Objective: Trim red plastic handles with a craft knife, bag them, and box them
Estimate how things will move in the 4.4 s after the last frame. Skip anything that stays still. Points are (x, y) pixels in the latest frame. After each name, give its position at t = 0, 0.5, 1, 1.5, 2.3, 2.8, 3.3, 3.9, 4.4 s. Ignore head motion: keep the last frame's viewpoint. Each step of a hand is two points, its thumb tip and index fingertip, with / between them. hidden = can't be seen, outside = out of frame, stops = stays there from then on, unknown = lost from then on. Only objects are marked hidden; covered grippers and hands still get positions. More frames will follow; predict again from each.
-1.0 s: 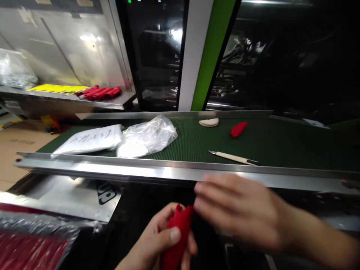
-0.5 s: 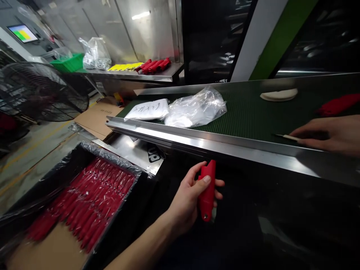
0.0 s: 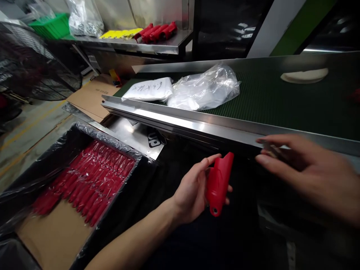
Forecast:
red plastic handle: (219, 184) (227, 163) (230, 178) (224, 182) (230, 177) (219, 191) (221, 208) (219, 208) (214, 195)
craft knife with cream handle: (280, 154) (272, 179) (260, 219) (255, 220) (285, 203) (270, 186) (262, 183) (260, 184) (250, 209)
left hand: (208, 159)/(223, 156) (199, 156)/(214, 155) (224, 173)/(221, 156) (225, 174)/(217, 154) (200, 157)/(223, 169) (225, 178)/(224, 162) (227, 193)/(229, 179) (219, 180)/(229, 182) (213, 165)/(224, 168)
right hand: (253, 160)/(253, 145) (247, 173)/(250, 171) (234, 205)/(240, 207) (234, 208)/(235, 208) (244, 189)/(250, 182) (257, 187)/(253, 167) (256, 191)/(242, 174) (256, 194)/(241, 176) (252, 220)/(229, 197)

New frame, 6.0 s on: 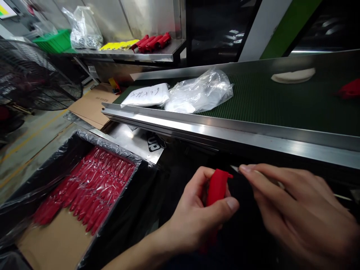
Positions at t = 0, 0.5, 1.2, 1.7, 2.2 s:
red plastic handle: (215, 206) (210, 214) (212, 218) (214, 223) (209, 229)
craft knife with cream handle: (276, 182) (267, 195) (269, 189) (276, 186) (276, 180)
left hand: (244, 204)/(223, 191) (229, 195)/(226, 190) (225, 188)/(231, 192) (223, 182)/(244, 215) (213, 188)/(231, 213)
right hand: (258, 188)/(243, 171) (254, 197)/(239, 183) (259, 200)/(244, 187) (257, 196)/(247, 181) (267, 186)/(261, 168)

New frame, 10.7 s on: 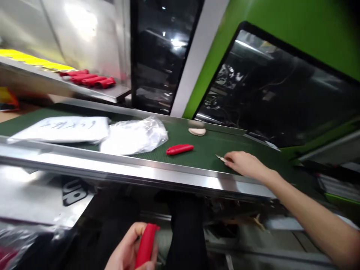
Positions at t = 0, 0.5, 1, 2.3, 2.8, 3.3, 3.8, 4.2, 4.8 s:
red plastic handle: hidden (118, 269) outside outside (107, 253) (114, 248) outside outside outside
craft knife with cream handle: (231, 163) (221, 181) (179, 214) (177, 240) (173, 261) (186, 251) (184, 208) (184, 215) (185, 218)
right hand: (223, 162)/(227, 160) (192, 201)/(184, 182) (156, 231)/(133, 221) (155, 262)/(124, 263) outside outside/(143, 243) (154, 209)/(153, 214) (164, 233)/(151, 220) (170, 223)/(158, 208)

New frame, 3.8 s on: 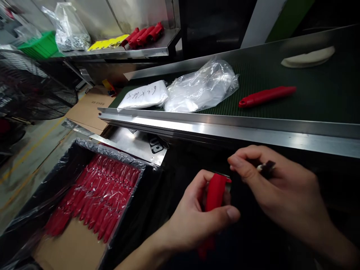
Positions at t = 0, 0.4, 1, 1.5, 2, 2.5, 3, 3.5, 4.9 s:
red plastic handle: (213, 212) (208, 203) (212, 206) (217, 219) (216, 220) (242, 230) (208, 230) (210, 232) (203, 175)
craft knife with cream handle: (263, 168) (260, 174) (264, 177) (265, 188) (265, 190) (277, 178) (272, 179) (273, 184) (236, 215)
left hand: (244, 210)/(222, 192) (235, 188)/(216, 183) (241, 194)/(221, 185) (242, 202)/(229, 193) (239, 203)/(230, 193) (252, 245)/(245, 221) (209, 180)/(246, 217) (210, 179)/(258, 233) (185, 141)/(208, 140)
right hand: (236, 160)/(234, 166) (249, 187)/(232, 171) (253, 179)/(239, 161) (256, 196)/(241, 182) (256, 196)/(240, 183) (262, 181)/(254, 165) (266, 197)/(239, 186) (269, 201)/(241, 192) (247, 232)/(217, 218)

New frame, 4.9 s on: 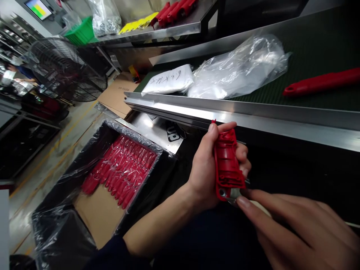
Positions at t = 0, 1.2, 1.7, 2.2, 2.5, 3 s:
red plastic handle: (227, 163) (211, 150) (197, 142) (194, 145) (173, 146) (186, 166)
craft knife with cream handle: (262, 210) hidden hidden outside stops
left hand: (211, 124)/(239, 126) (200, 125)/(219, 126) (183, 117)/(202, 114) (184, 119)/(201, 118) (166, 126)/(177, 124) (181, 143)/(192, 144)

